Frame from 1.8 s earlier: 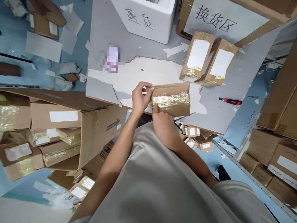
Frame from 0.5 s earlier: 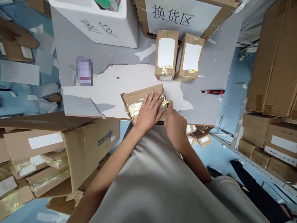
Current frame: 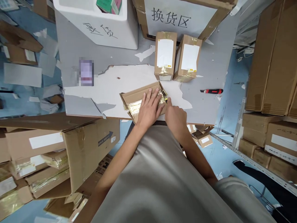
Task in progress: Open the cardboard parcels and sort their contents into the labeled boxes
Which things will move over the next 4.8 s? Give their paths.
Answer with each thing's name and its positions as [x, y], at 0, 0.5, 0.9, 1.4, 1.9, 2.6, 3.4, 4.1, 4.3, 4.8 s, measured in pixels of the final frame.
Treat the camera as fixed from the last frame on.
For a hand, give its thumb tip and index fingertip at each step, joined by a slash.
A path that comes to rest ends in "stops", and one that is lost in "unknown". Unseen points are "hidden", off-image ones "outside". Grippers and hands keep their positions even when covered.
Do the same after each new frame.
taped cardboard parcel: [142, 102] [145, 103] [147, 102] [146, 103] [145, 102] [118, 98] [127, 101] [132, 102] stops
yellow and black utility knife: [166, 100] [176, 112] [187, 102] [184, 107] stops
left hand: [164, 106]/[164, 97] [163, 105]/[164, 96] [145, 109]/[138, 95] [137, 114]/[130, 107] [134, 105]/[128, 100] [94, 98]/[94, 91] [104, 97]/[111, 98] [124, 117]/[117, 98] [135, 120]/[133, 106] [111, 105]/[109, 97]
right hand: [170, 111]/[171, 101] [178, 116]/[179, 106] [185, 106]/[191, 99] [171, 95]/[168, 89] [166, 102]/[162, 96] [146, 99]/[147, 98] [150, 101]/[155, 95] [146, 93]/[158, 81] [143, 95]/[154, 79] [167, 105]/[177, 95]

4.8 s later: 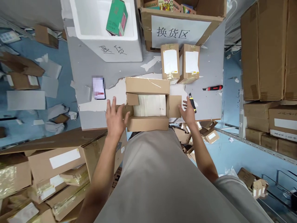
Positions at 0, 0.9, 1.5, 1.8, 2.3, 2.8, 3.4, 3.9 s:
taped cardboard parcel: [148, 105] [147, 104] [144, 104] [138, 120] stops
green and white picture book: [150, 105] [150, 105] [146, 104] [137, 100] hidden [119, 102] [129, 88] [153, 72]
white packing paper: hidden hidden hidden hidden [152, 100] [133, 120] stops
left hand: [131, 112]/[128, 105] [133, 102]/[132, 95] [130, 104]/[131, 95] [139, 104]/[140, 90] [137, 104]/[144, 101] [110, 110]/[120, 88] [129, 111]/[132, 105] [159, 106]/[157, 97]
right hand: [178, 105]/[186, 95] [162, 103]/[167, 96] [156, 109]/[154, 109] [143, 101]/[140, 100] unknown

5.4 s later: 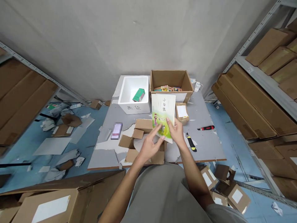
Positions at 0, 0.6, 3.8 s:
green and white picture book: [163, 116] [161, 119] [141, 116]
left hand: [164, 136]/[163, 124] [149, 128]/[146, 123] unknown
right hand: [167, 118]/[163, 119] [173, 119]/[168, 115] [148, 127]/[146, 124]

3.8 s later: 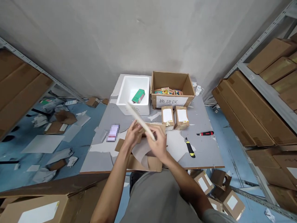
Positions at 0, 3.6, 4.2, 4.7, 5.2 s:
taped cardboard parcel: [145, 152] [208, 214] [184, 195] stops
green and white picture book: [141, 121] hidden [174, 91] stops
right hand: [148, 133]/[146, 130] [222, 220]/[219, 216] [176, 163]/[177, 162] [163, 133]/[171, 129] [163, 125]/[171, 121]

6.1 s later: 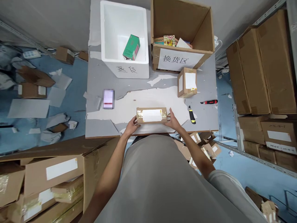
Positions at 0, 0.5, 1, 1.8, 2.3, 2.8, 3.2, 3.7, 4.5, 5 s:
small parcel with white labels: [151, 115] [151, 112] [152, 115] [152, 115] [151, 115] [151, 114] [151, 115] [159, 115] [156, 115] [144, 116]
left hand: [140, 125]/[140, 114] [142, 120]/[142, 116] [137, 118]/[138, 117] [137, 117]/[137, 115] [134, 117]/[135, 116] [139, 124]/[140, 119] [139, 119]/[140, 119] [153, 125]/[152, 119] [147, 126]/[145, 120] [130, 125]/[129, 122]
right hand: [162, 124]/[165, 109] [161, 119]/[162, 116] [166, 117]/[164, 120] [166, 114]/[165, 116] [167, 114]/[165, 115] [162, 122]/[161, 117] [162, 118]/[162, 120] [173, 118]/[171, 119] [168, 118]/[167, 120] [153, 126]/[152, 123]

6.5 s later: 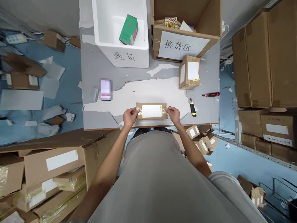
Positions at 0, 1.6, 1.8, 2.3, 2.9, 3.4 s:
yellow and black utility knife: [192, 107] [192, 107] [192, 107] [189, 105] [157, 110] [143, 116]
small parcel with white labels: [189, 72] [167, 67] stops
left hand: [138, 109]/[137, 109] [163, 88]/[165, 80] [153, 90]/[151, 83] [138, 111]/[134, 106] [140, 118]/[141, 112] [141, 119]/[142, 111]
right hand: [165, 106]/[167, 110] [161, 82]/[171, 74] [178, 91]/[184, 87] [188, 109]/[191, 104] [156, 111]/[156, 107] [150, 118]/[146, 113]

